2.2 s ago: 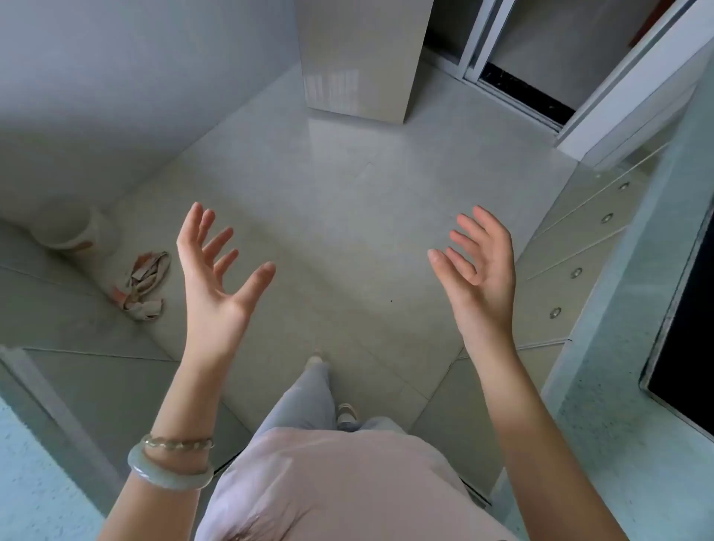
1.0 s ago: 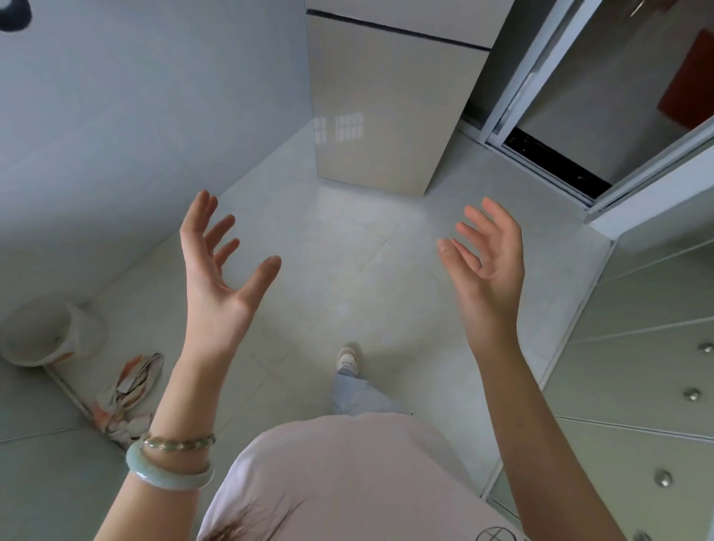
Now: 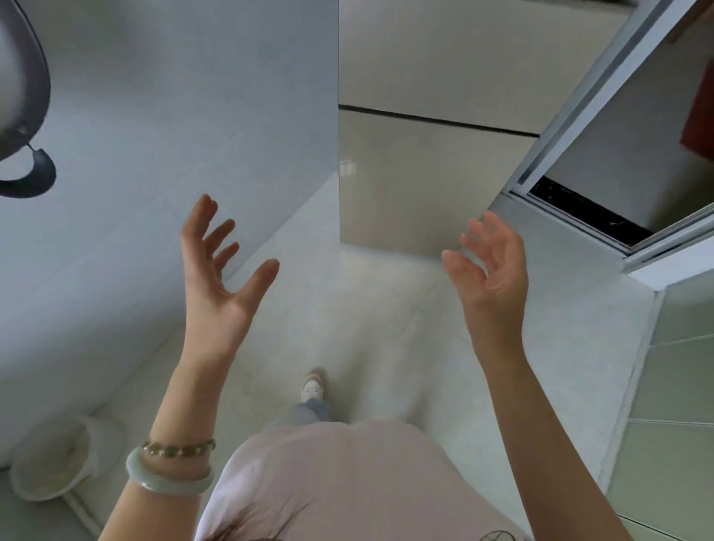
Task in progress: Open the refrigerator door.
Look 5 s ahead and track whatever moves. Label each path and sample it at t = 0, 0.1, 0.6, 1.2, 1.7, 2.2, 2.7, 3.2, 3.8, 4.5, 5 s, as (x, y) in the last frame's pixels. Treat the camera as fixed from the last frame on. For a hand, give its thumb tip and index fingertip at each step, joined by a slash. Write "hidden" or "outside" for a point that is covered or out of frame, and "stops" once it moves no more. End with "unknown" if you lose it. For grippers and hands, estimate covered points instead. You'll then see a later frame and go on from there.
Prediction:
left hand: (273, 260)/(212, 198) (252, 237)/(196, 176) (235, 165)/(195, 112) (276, 70)/(242, 23) (264, 15)/outside outside outside outside outside outside outside
right hand: (446, 252)/(481, 216) (420, 232)/(458, 199) (380, 154)/(415, 124) (395, 70)/(423, 48) (387, 48)/(418, 24) (364, 27)/(397, 4) outside outside outside outside outside

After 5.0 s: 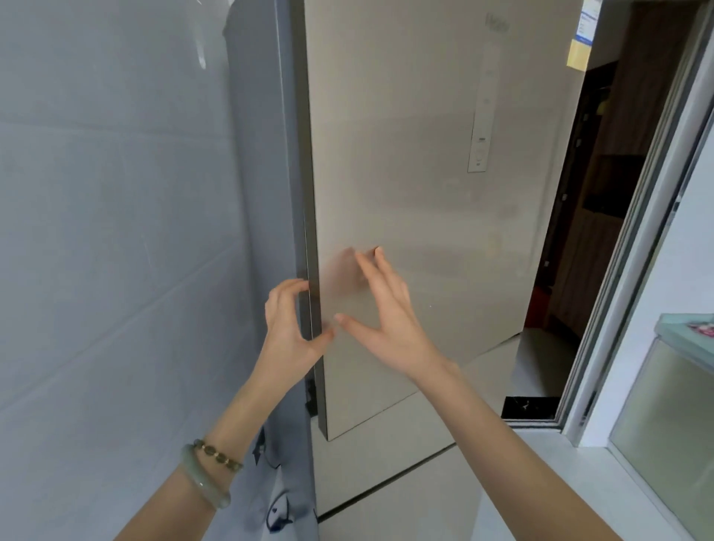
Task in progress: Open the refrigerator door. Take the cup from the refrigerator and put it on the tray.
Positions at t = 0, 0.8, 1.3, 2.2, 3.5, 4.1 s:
beige upper refrigerator door: (441, 190) (526, 243) (647, 242) outside (711, 215) (707, 211)
clear glass cup: hidden hidden outside outside outside (711, 356)
left hand: (336, 323)/(311, 284) (584, 484)/(526, 375) (602, 507)/(562, 415) outside (713, 427)/(711, 366) (676, 377)/(659, 345)
right hand: (336, 313)/(356, 248) (599, 424)/(637, 317) outside outside outside (668, 361)/(711, 357)

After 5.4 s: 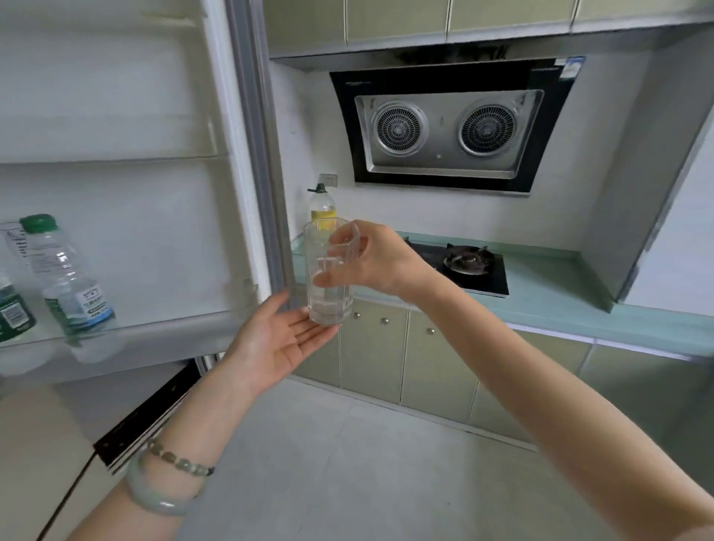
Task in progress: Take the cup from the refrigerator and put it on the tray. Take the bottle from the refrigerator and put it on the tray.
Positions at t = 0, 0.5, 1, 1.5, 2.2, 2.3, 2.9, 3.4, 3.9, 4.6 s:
clear glass cup: (331, 272) (636, 302) outside outside outside outside outside outside outside outside
left hand: (293, 292)/(327, 311) (556, 310)/(570, 340) outside outside outside outside outside outside outside outside
right hand: (312, 281)/(330, 248) (600, 305)/(623, 278) outside outside outside outside outside outside outside outside

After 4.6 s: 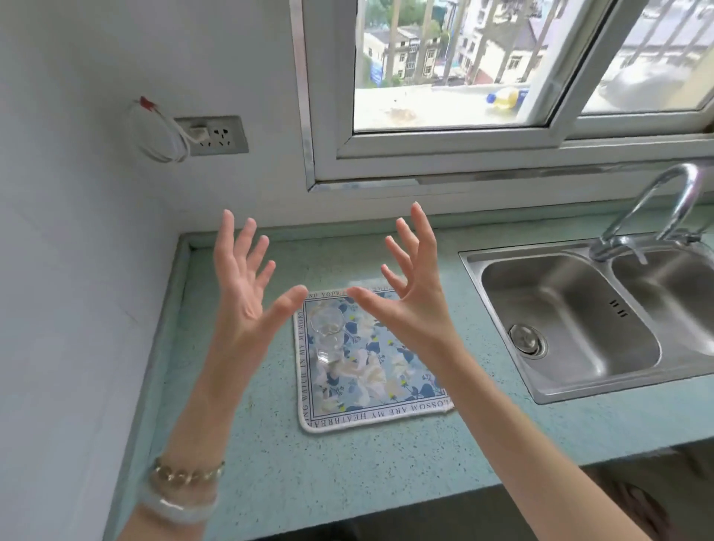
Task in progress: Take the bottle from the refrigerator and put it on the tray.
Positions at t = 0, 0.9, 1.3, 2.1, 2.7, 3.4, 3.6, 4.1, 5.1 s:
left hand: (307, 286)/(237, 211) outside unknown
right hand: (347, 293)/(408, 206) outside unknown

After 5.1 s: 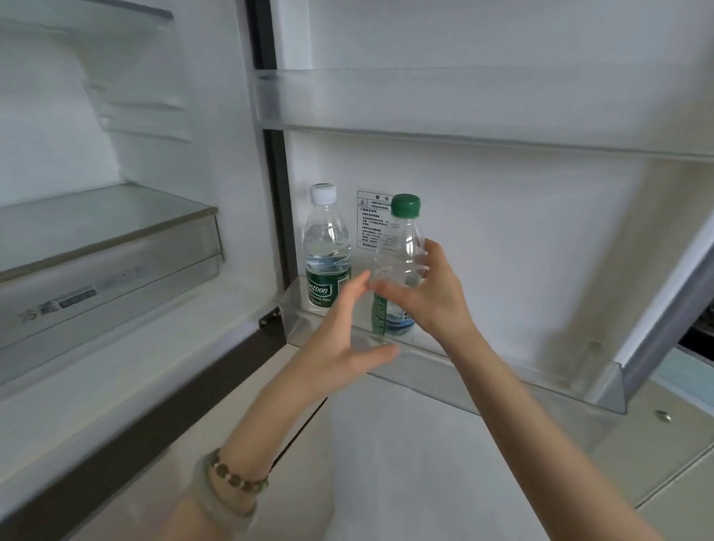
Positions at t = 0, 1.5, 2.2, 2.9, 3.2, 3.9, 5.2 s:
green-capped plastic bottle: (398, 268) (575, 329) outside hidden hidden hidden hidden
left hand: (396, 350)/(369, 273) (445, 348)/(429, 277) outside unknown
right hand: (370, 282)/(408, 240) (527, 330)/(600, 291) outside unknown

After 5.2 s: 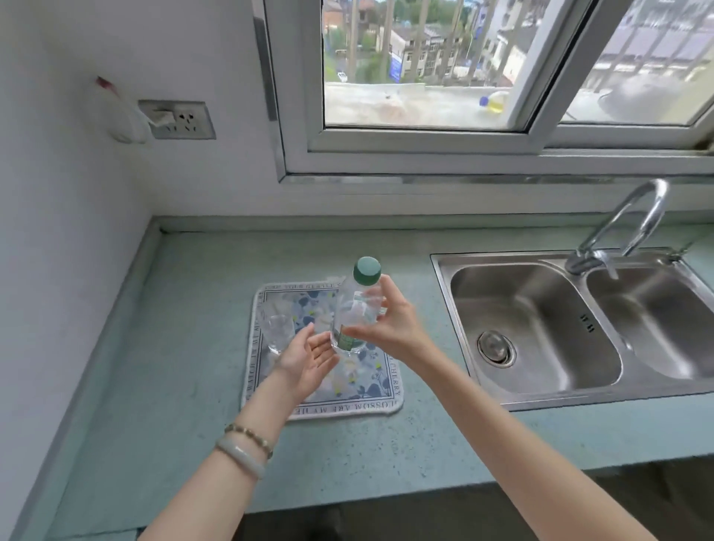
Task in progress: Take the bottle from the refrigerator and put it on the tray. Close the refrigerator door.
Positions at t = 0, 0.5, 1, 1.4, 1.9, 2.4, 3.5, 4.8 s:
green-capped plastic bottle: (357, 307) (356, 317) (351, 324) (351, 324) (351, 324) hidden hidden hidden
left hand: (316, 324)/(339, 335) (326, 324)/(346, 335) (329, 340)/(339, 349) (432, 321)/(435, 307) outside unknown
right hand: (342, 330)/(360, 285) (343, 332)/(351, 291) (352, 332)/(376, 281) (439, 329)/(489, 279) outside unknown

